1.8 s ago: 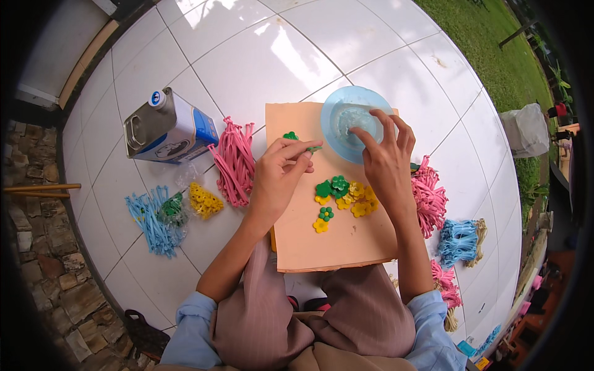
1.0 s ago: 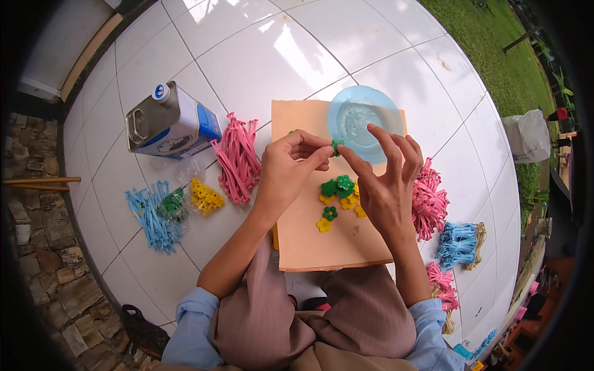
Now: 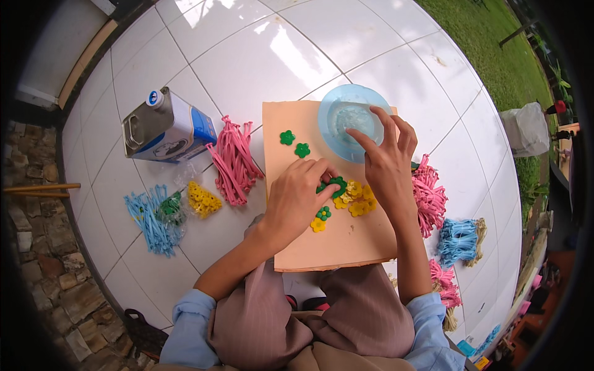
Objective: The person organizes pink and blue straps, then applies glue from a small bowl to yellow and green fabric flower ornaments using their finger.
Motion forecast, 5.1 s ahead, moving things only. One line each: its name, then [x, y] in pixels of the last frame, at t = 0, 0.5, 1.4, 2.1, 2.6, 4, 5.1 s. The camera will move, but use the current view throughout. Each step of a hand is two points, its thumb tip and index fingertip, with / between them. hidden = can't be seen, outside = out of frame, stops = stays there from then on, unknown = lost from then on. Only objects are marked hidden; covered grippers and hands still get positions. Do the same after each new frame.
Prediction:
green fabric flower: [327, 184] [331, 168] [330, 177] [328, 164] [286, 161] stops
pale-speckled green fabric flower: [338, 183] [338, 183] [338, 183] [338, 183] [329, 180] [321, 152] [306, 137]
left hand: [334, 188]/[330, 175] [324, 170]/[324, 160] [324, 176]/[322, 169] [318, 166]/[312, 162] [281, 158]/[272, 158] [309, 153]/[309, 146] [326, 196]/[325, 180]
right hand: [374, 151]/[358, 137] [380, 166]/[363, 148] [376, 178]/[360, 161] [374, 177]/[348, 163] [340, 185]/[334, 167] [364, 161]/[340, 147] [384, 164]/[369, 145]

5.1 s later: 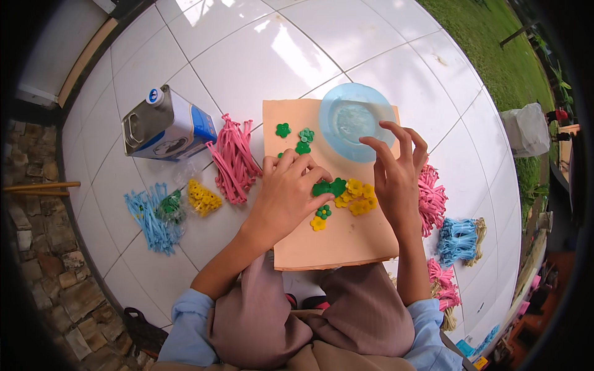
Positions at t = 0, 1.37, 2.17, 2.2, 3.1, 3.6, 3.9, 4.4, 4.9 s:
green fabric flower: [322, 188] [323, 151] [322, 167] stops
green fabric flower: [321, 189] [321, 189] [323, 185] [323, 185] [320, 169] [309, 181] stops
yellow fabric flower: [321, 199] [321, 199] [321, 199] [321, 199] [321, 199] [321, 199] [321, 198] [332, 168] [328, 178]
left hand: [326, 195]/[326, 178] [315, 147]/[314, 144] [324, 194]/[324, 179] [324, 194]/[323, 179] [311, 167]/[309, 160] [313, 185]/[311, 176] [315, 199]/[317, 190] [323, 165]/[319, 162] [316, 178]/[313, 171]
right hand: [385, 163]/[370, 144] [361, 166]/[335, 152] [374, 147]/[357, 136] [374, 147]/[357, 137] [354, 181]/[328, 173] [381, 156]/[368, 139] [364, 149]/[358, 134] [367, 185]/[351, 165] [381, 190]/[365, 167]

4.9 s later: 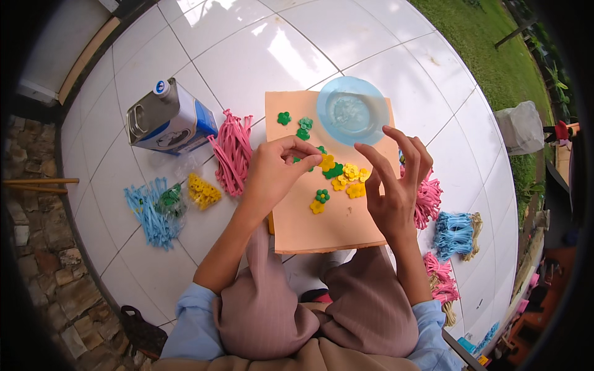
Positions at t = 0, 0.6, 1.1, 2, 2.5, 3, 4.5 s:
yellow fabric flower: [327, 162] [314, 176] [303, 187] stops
green fabric flower: [330, 173] [330, 170] [330, 146] [293, 175] hidden hidden hidden
green fabric flower: [337, 169] [337, 169] [337, 169] [337, 169] [333, 166] [324, 142] [329, 171]
left hand: [316, 162]/[313, 157] [328, 174]/[324, 163] [321, 147]/[317, 142] [287, 173]/[283, 167] [327, 167]/[324, 160] [316, 146]/[313, 141] [319, 201]/[318, 190]
right hand: [377, 173]/[361, 149] [374, 145]/[358, 127] [369, 147]/[352, 134] [366, 160]/[363, 143] [345, 171]/[346, 147] [366, 135]/[350, 122] [353, 140]/[352, 126]

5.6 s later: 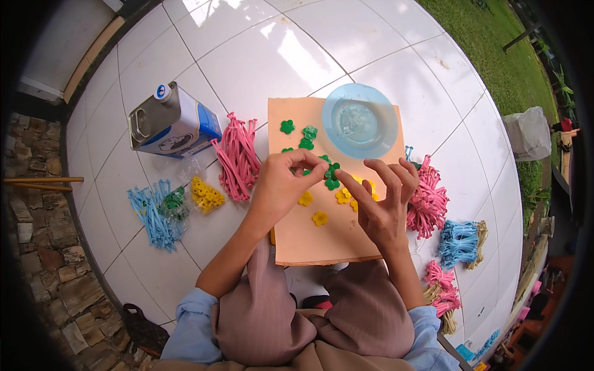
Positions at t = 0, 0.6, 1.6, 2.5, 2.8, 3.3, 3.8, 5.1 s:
green flower with yellow center: [331, 171] [326, 198] stops
yellow fabric flower: [319, 218] [319, 218] [334, 157] hidden hidden hidden hidden [336, 164]
yellow fabric flower: hidden hidden hidden hidden [355, 183] [363, 180] [363, 166] [292, 169]
left hand: [325, 168]/[322, 169] [320, 211]/[316, 203] [329, 154]/[325, 151] [339, 177]/[337, 169] [353, 187]/[352, 176] [354, 180]/[355, 171] [355, 166]/[350, 162] [307, 165]/[301, 161]
right hand: [367, 183]/[344, 173] [383, 168]/[368, 148] [372, 172]/[346, 160] [392, 160]/[375, 146] [397, 180]/[383, 163] [397, 187]/[387, 168] [394, 188]/[372, 169] [383, 155]/[362, 141]

